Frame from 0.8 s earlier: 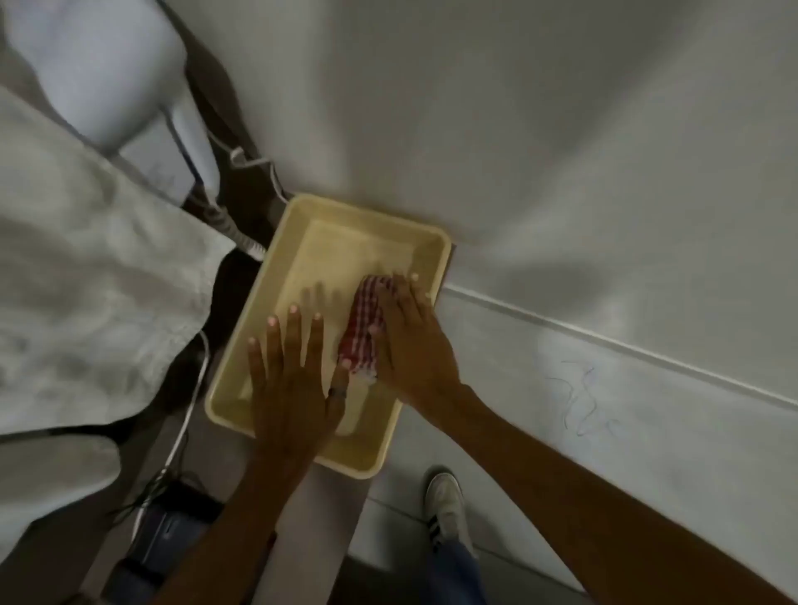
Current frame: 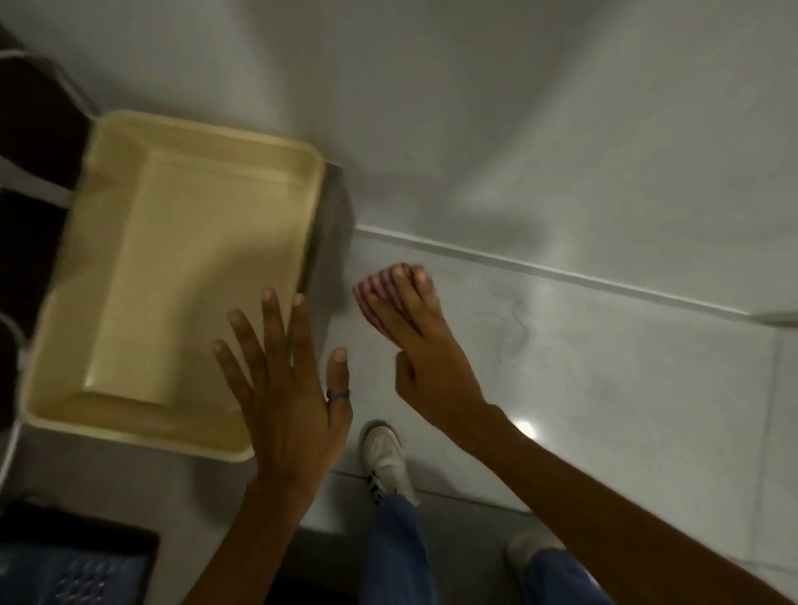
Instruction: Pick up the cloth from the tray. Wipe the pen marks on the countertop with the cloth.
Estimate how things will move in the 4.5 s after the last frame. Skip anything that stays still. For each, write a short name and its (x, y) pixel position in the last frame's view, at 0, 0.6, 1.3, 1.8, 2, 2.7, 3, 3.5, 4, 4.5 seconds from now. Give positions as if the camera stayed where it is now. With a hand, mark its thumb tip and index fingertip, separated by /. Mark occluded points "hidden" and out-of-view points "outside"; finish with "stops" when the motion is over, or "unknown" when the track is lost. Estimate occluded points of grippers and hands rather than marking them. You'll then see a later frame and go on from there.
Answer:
red and white checked cloth: (389, 299) (549, 388) (528, 359) (523, 362) (518, 358) (530, 326) (506, 310) (515, 331) (508, 383) (506, 371)
left hand: (336, 348)/(287, 299) (482, 391)/(472, 358) (460, 365)/(455, 339) stops
right hand: (419, 349)/(390, 284) (549, 413)/(549, 376) (523, 361)/(531, 336) (515, 367)/(523, 341) (509, 360)/(519, 334) (515, 323)/(530, 301) (498, 310)/(507, 285) (507, 335)/(510, 309) (498, 390)/(506, 364) (496, 377)/(503, 351)

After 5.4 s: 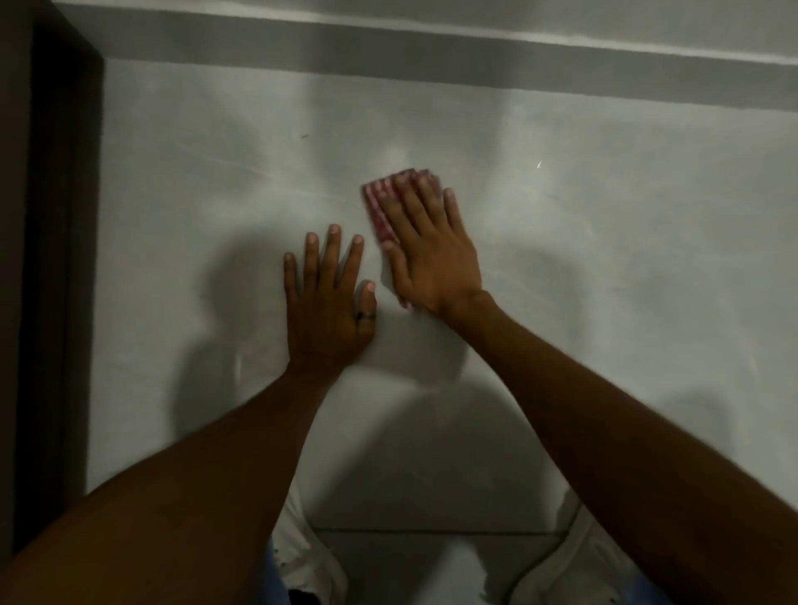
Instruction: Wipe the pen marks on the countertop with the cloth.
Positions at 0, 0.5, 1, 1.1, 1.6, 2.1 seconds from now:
red and white checked cloth: (407, 222) (385, 193) (421, 201) (456, 159) (517, 178) (478, 314)
left hand: (364, 282)/(352, 232) (365, 280)/(349, 231) (363, 280)/(349, 232) (364, 280)/(350, 232) (361, 284)/(348, 237) (361, 326)/(362, 351)
right hand: (392, 231)/(399, 176) (366, 205)/(362, 151) (407, 212)/(400, 159) (433, 158)/(453, 110) (505, 195)/(517, 140) (478, 257)/(448, 285)

